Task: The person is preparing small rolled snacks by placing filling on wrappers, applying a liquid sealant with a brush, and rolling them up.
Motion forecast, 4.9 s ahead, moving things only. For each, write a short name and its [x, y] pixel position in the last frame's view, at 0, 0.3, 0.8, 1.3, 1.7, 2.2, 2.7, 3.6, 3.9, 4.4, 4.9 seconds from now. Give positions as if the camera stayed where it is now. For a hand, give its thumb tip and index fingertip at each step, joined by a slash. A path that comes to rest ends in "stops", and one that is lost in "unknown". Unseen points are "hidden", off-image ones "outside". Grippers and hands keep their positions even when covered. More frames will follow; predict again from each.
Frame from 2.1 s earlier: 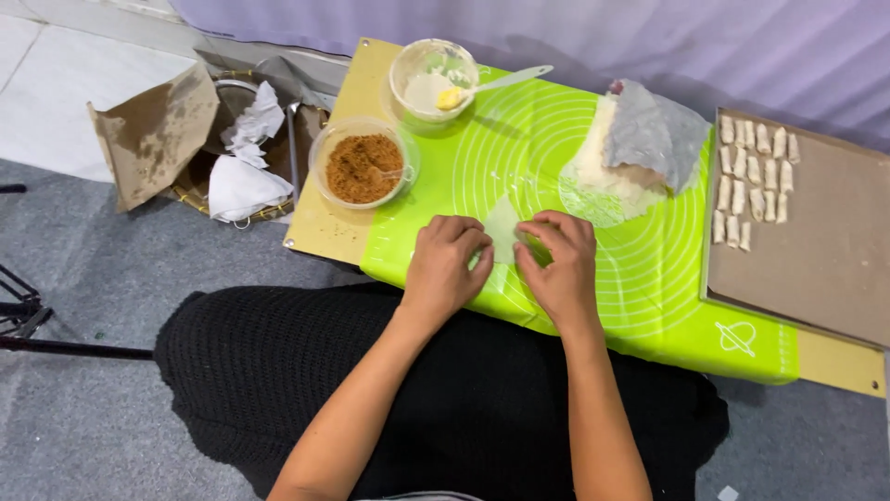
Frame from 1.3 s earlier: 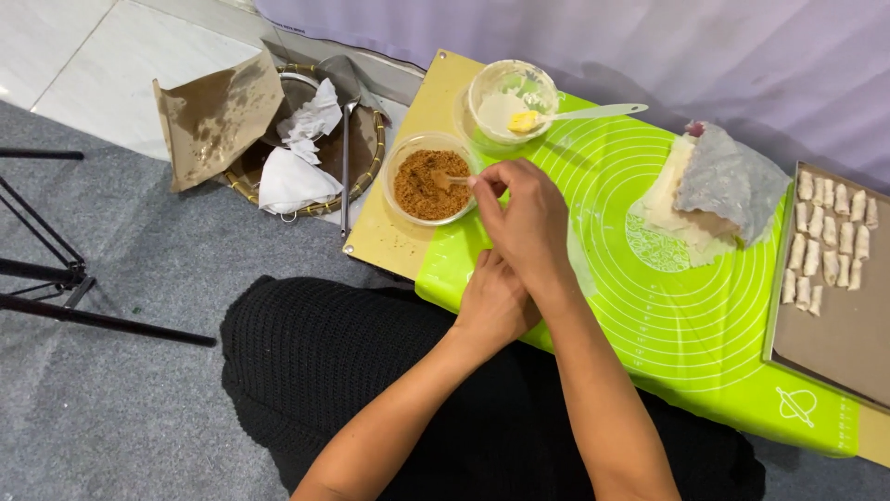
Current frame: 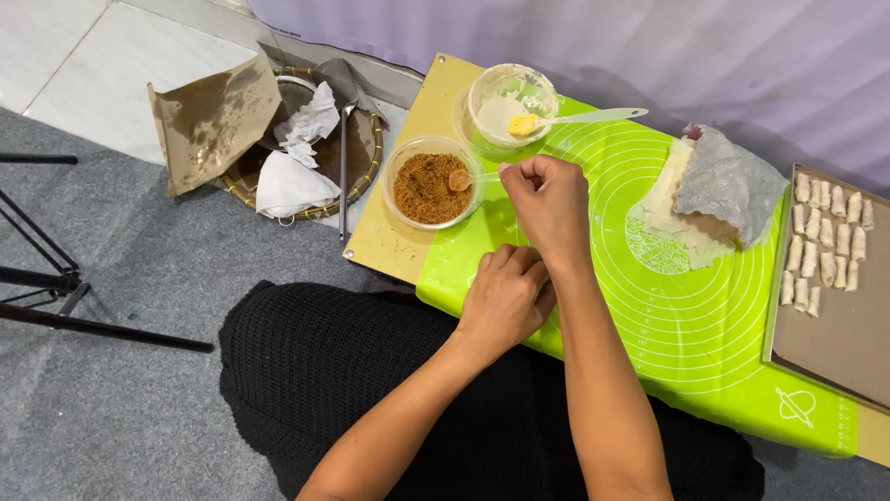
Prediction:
small clear plastic spoon: [478, 178] [464, 187] [463, 189] [468, 185] [467, 185] [457, 190] [470, 181] [469, 186] [461, 190] [464, 184] [569, 212]
right hand: [509, 173]/[509, 189] [486, 182]/[489, 196] [490, 180]/[490, 196] [504, 178]/[500, 193] [497, 179]/[493, 188] [474, 182]/[481, 196] [506, 178]/[502, 189] [489, 178]/[494, 191] [483, 179]/[485, 192] [500, 175]/[497, 184] [603, 202]/[600, 213]

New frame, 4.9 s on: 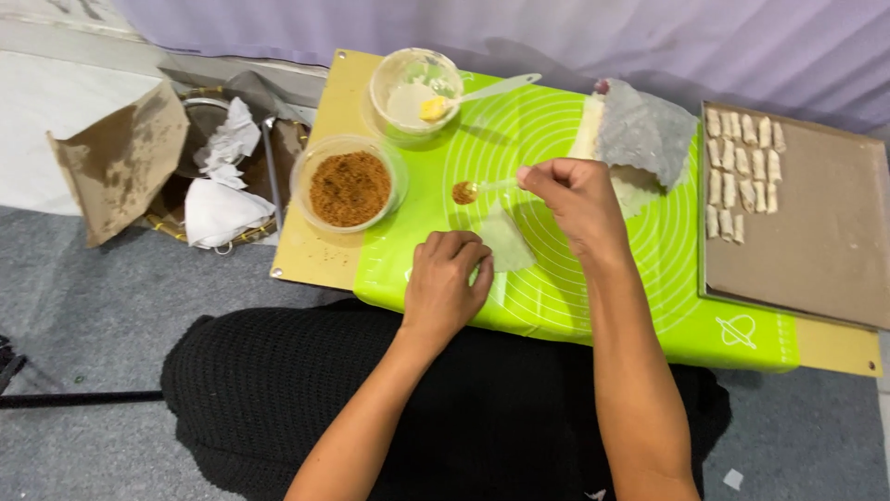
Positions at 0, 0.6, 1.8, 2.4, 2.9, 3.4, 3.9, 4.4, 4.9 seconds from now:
small clear plastic spoon: [488, 186] [529, 240] [527, 251] [527, 251] [525, 246] [531, 247] [541, 246] [550, 264] [540, 260]
right hand: [516, 171]/[517, 182] [562, 234]/[556, 244] [551, 251]/[550, 254] [545, 255]/[545, 257] [546, 261]/[547, 256] [553, 265]/[552, 257] [571, 263]/[566, 255] [576, 280]/[575, 272] [563, 275]/[564, 267]

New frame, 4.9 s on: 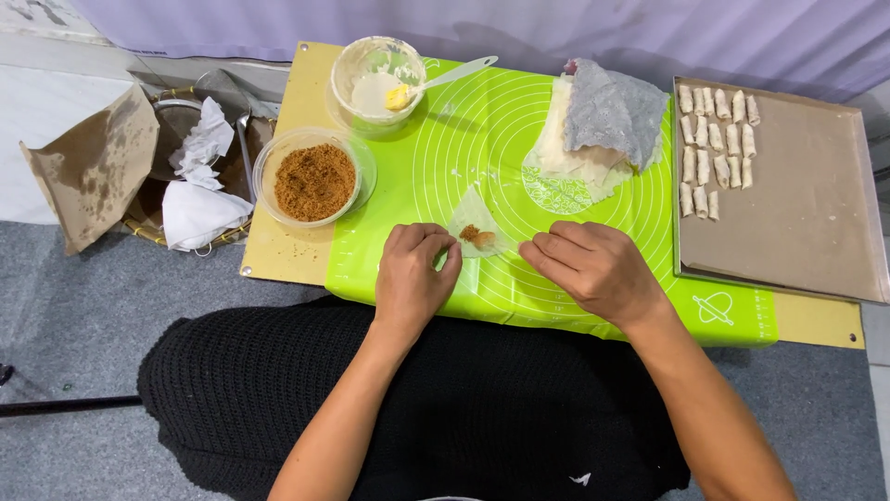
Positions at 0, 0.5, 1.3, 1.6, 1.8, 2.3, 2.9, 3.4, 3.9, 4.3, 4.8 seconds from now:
small clear plastic spoon: [505, 245] [507, 243] [499, 193] [396, 168] [347, 175] [339, 177] stops
yellow pastry brush with clear handle: [438, 79] [438, 79] [438, 79] [438, 79] [438, 79] [438, 79] [438, 79] [433, 72] [456, 78] [471, 67] [511, 78]
right hand: [526, 258]/[529, 251] [532, 252]/[534, 248] [533, 189]/[531, 193] [428, 155]/[426, 159] [373, 162]/[373, 169] [359, 162]/[384, 166] [476, 117]/[489, 95] [441, 52]/[440, 37] [470, 50]/[475, 29] [488, 34]/[493, 14] [567, 40]/[561, 41]

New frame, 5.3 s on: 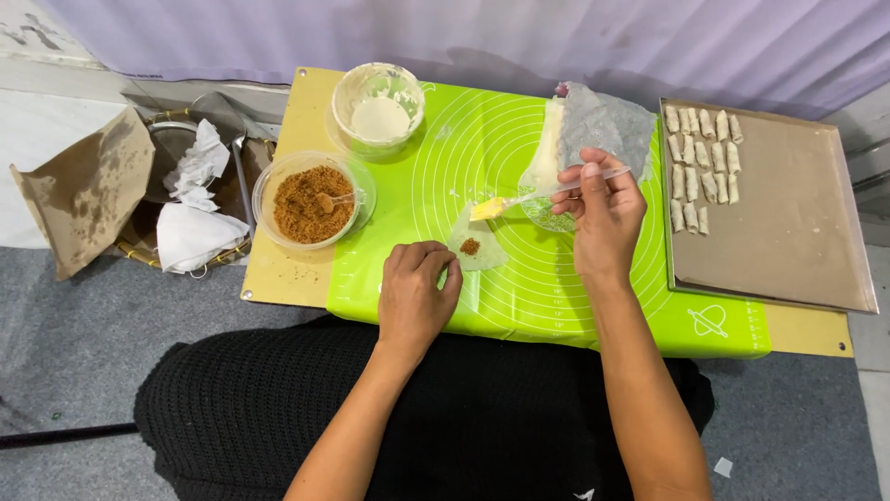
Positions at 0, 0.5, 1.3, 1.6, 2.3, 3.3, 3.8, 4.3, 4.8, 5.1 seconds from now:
right hand: [591, 167]/[587, 154] [573, 164]/[570, 151] [576, 168]/[572, 158] [573, 169]/[569, 159] [573, 169]/[569, 161] [578, 162]/[573, 156] [567, 164]/[562, 158] [571, 160]/[566, 158] stops

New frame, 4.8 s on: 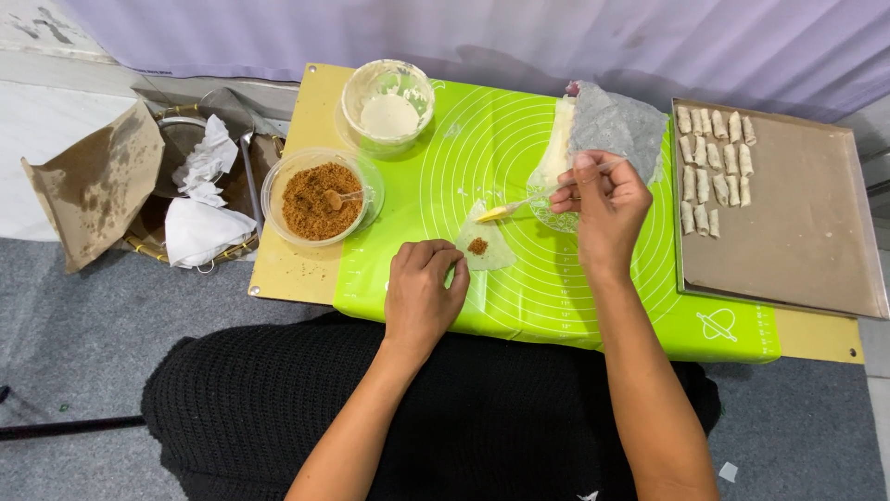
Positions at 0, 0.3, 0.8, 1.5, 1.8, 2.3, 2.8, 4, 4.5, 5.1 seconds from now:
right hand: [584, 157]/[581, 157] [581, 156]/[579, 158] [584, 161]/[582, 161] [605, 166]/[598, 156] [599, 171]/[591, 157] [593, 170]/[584, 158] [581, 173]/[572, 163] [582, 182]/[575, 171] [596, 185]/[589, 174] [605, 183]/[599, 172]

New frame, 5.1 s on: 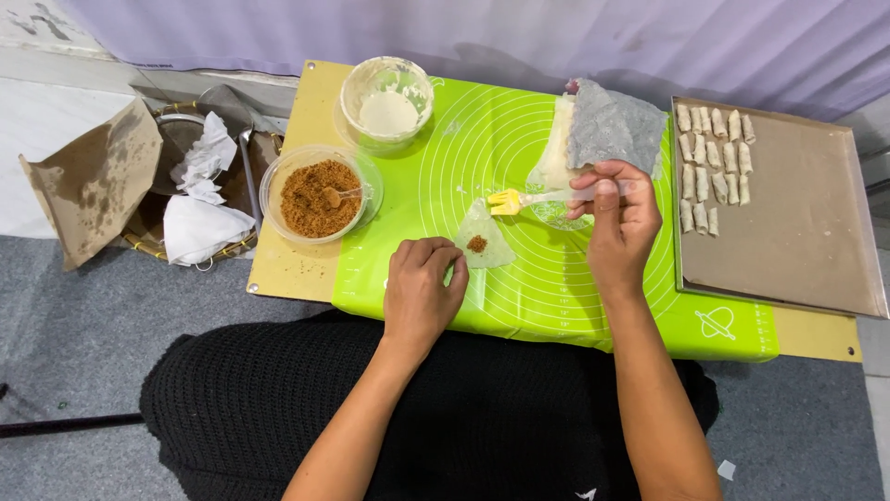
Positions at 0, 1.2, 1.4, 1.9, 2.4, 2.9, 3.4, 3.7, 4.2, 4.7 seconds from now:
yellow pastry brush with clear handle: [559, 195] [549, 167] [503, 125] [440, 107] stops
left hand: [458, 260]/[459, 256] [457, 260]/[458, 256] [457, 260]/[458, 257] [459, 259]/[458, 254] [458, 260]/[458, 257] [457, 259]/[460, 254] [453, 259]/[451, 250] [443, 268]/[439, 257] [452, 273]/[457, 260] [457, 266]/[467, 257]
right hand: [605, 181]/[599, 170] [599, 151]/[595, 137] [558, 107]/[562, 100] [456, 85]/[463, 87] [477, 116]/[499, 88] [497, 259]/[492, 249] [477, 278]/[472, 270] stops

